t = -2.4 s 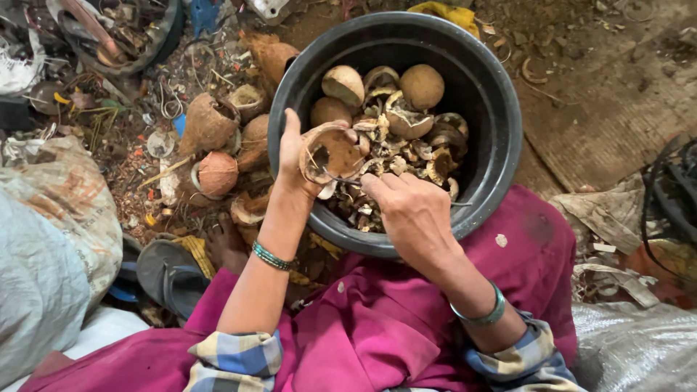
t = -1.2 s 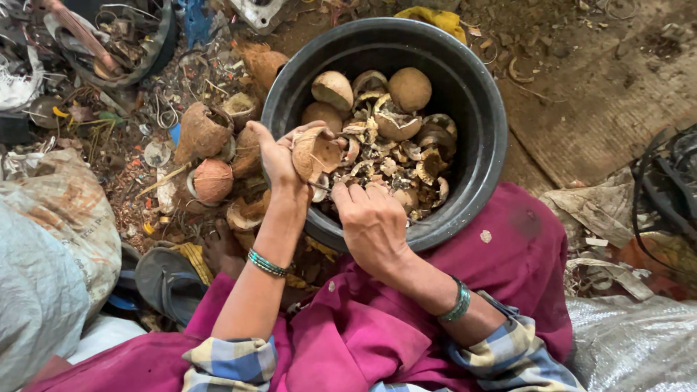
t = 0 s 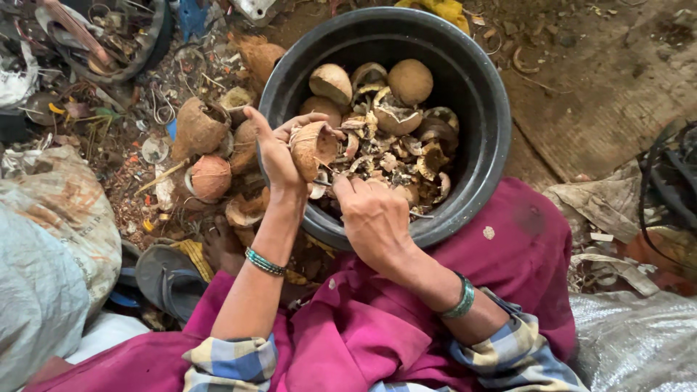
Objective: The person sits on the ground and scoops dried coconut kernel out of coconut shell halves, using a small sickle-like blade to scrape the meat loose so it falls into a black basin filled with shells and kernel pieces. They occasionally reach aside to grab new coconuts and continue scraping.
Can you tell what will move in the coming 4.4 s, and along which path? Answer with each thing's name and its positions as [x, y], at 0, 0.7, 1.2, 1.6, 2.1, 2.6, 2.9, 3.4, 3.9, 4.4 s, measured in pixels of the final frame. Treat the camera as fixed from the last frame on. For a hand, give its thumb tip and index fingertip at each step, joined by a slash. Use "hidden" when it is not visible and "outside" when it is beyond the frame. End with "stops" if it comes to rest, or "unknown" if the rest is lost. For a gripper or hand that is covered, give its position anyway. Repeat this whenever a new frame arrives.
brown coconut shell half: [313, 150] [298, 145] [322, 162] [318, 152] [309, 148] [323, 157] [315, 146] [307, 142] [302, 144] [316, 161]
left hand: [245, 111]/[324, 119] [238, 109]/[300, 112] [269, 102]/[340, 137] [251, 108]/[327, 123] [253, 112]/[313, 115] [271, 111]/[335, 130] [247, 122]/[316, 117] [235, 125]/[304, 115] [239, 107]/[302, 108] [255, 107]/[330, 130]
right hand: [352, 196]/[344, 189] [359, 193]/[346, 188] [363, 202]/[351, 192] [348, 203]/[344, 200] [363, 189]/[356, 188] [351, 200]/[344, 185] [345, 193]/[339, 186] [340, 182]/[344, 184] [366, 191]/[350, 175] [355, 202]/[355, 202]

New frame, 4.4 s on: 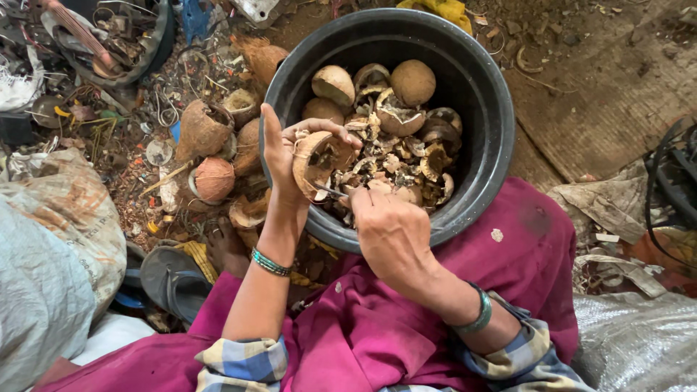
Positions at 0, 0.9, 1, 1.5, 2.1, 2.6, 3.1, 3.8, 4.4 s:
brown coconut shell half: [320, 162] [306, 141] [295, 137] [312, 149] [319, 152] [307, 148] [322, 152] [304, 143] [297, 136]
small metal scraping blade: [335, 195] [348, 168] [351, 163] [344, 180] [340, 177] hidden hidden [348, 161] hidden
left hand: [259, 108]/[334, 132] [251, 116]/[305, 114] [230, 115]/[296, 110] [255, 101]/[318, 118] [253, 109]/[322, 122] [248, 121]/[308, 121] [257, 113]/[325, 127] [239, 118]/[306, 114] [234, 111]/[301, 105]
right hand: [359, 204]/[359, 204] [372, 185]/[365, 181] [373, 178]/[377, 181] [372, 194]/[366, 182] [368, 193]/[361, 172] [373, 179]/[360, 173] [366, 200]/[352, 183] [376, 176]/[369, 175] [409, 143]/[403, 141]

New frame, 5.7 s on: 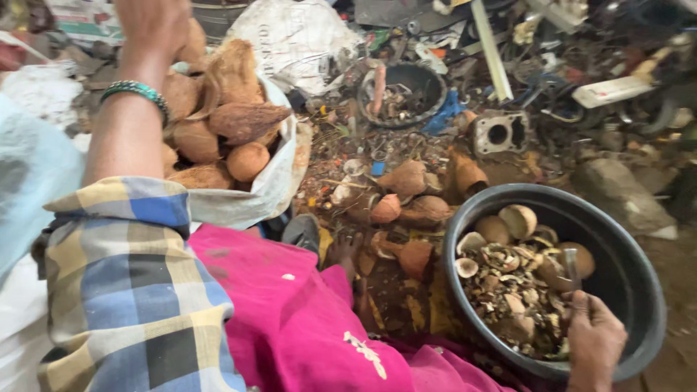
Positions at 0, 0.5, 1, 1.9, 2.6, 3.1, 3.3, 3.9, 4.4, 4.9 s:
small metal scraping blade: [573, 272] [600, 255] [681, 264] [673, 291] outside [670, 302] [673, 311] [661, 308] [665, 313] [668, 319]
black basin of coconut pieces: [553, 285] [553, 285] [539, 283] [533, 284] [543, 313] [525, 312] [515, 306] [534, 298] [522, 290] [515, 285]
small grey cup-shaped shell: hidden hidden [647, 187] [647, 187] [647, 187] [647, 187] [647, 187] [646, 179] [645, 173] [580, 153]
right hand: [576, 293]/[565, 297] [605, 281]/[592, 285] [668, 282]/[673, 284] [651, 295]/[639, 299] [691, 321]/[666, 330] [671, 306]/[656, 314] [662, 310]/[652, 316] [651, 313]/[643, 318] [655, 314]/[644, 320] [657, 316]/[647, 323]

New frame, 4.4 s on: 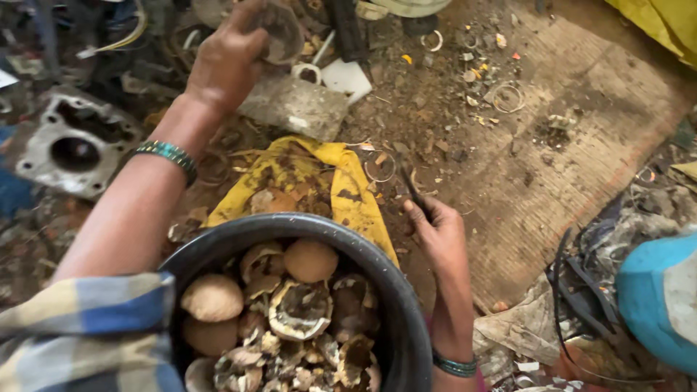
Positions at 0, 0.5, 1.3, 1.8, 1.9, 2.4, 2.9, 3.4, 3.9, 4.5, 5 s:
small metal scraping blade: [413, 189] [419, 191] hidden hidden hidden hidden hidden [385, 179] [384, 180] [396, 181] [386, 182]
black basin of coconut pieces: [285, 338] [275, 337] [331, 272] [330, 255] [329, 251] [328, 231] [331, 300] [308, 317] [315, 320] [302, 326] [298, 333]
small grey cup-shaped shell: [277, 33] [175, 90] outside hidden hidden outside outside hidden hidden hidden outside
left hand: [255, 58]/[259, 47] [189, 105]/[167, 81] outside unknown
right hand: [407, 204]/[405, 209] [410, 202]/[409, 208] [407, 175]/[420, 163] unknown

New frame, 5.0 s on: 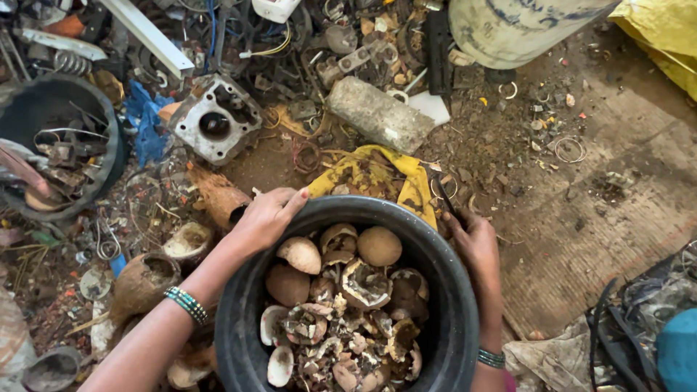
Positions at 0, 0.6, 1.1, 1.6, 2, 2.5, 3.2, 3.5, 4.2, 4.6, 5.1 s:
small metal scraping blade: [448, 203] [450, 202] [450, 201] [458, 197] [455, 194] [449, 191] [446, 193] [448, 194] [461, 197] hidden hidden
black basin of coconut pieces: [346, 316] [351, 315] [355, 314] [363, 311] [367, 308] [366, 305] [365, 306] [366, 308] [386, 291] [405, 285] [408, 285]
left hand: [303, 194]/[300, 204] [305, 190]/[299, 206] [310, 189]/[309, 202] [317, 188]/[313, 209] [323, 185]/[322, 208] [325, 183]/[317, 212] [320, 182]/[324, 199] [314, 176]/[309, 202] [157, 193]/[151, 186] [187, 212]/[185, 208] [215, 225]/[196, 197]
right hand: [446, 215]/[451, 222] [448, 215]/[454, 217] [449, 215]/[454, 216] [456, 211]/[459, 212] [453, 210]/[454, 208] [444, 211]/[447, 207] [441, 210]/[444, 210] [445, 208]/[450, 208] [465, 225]/[465, 211] [465, 213]/[461, 204] [462, 214]/[459, 206]

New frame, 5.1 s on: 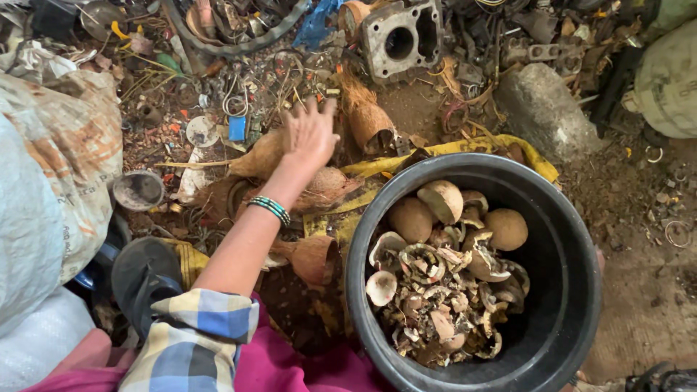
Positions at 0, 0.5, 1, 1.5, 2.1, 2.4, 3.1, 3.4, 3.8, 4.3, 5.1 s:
small metal scraping blade: hidden hidden [580, 228] [657, 340] [556, 334] [458, 308] [431, 357] [427, 372] [421, 363] [414, 352] [401, 347]
black basin of coconut pieces: [473, 278] [466, 279] [445, 266] [468, 310] [461, 321] stops
orange-brown coconut with pointed husk: [368, 120] [368, 115] [402, 120] [480, 287] [497, 314] [416, 296] [400, 275] [401, 292] [408, 292] [389, 257] [392, 287]
left hand: [333, 137]/[331, 102] [361, 128]/[394, 101] [418, 150]/[381, 68] [450, 301]/[501, 242] [423, 293]/[421, 218] [397, 257]/[442, 254] [391, 229]/[425, 239] [394, 243]/[434, 252] [410, 247]/[438, 258] [377, 214]/[413, 227] [384, 236]/[422, 245]
right hand: [565, 238]/[562, 230] [564, 239]/[562, 231] [567, 238]/[561, 239] [620, 354]/[599, 335] [513, 344]/[497, 336] [459, 341]/[457, 310] outside/[466, 374] outside/[443, 376] outside/[443, 377] [447, 387]/[437, 371] [437, 384]/[432, 372]

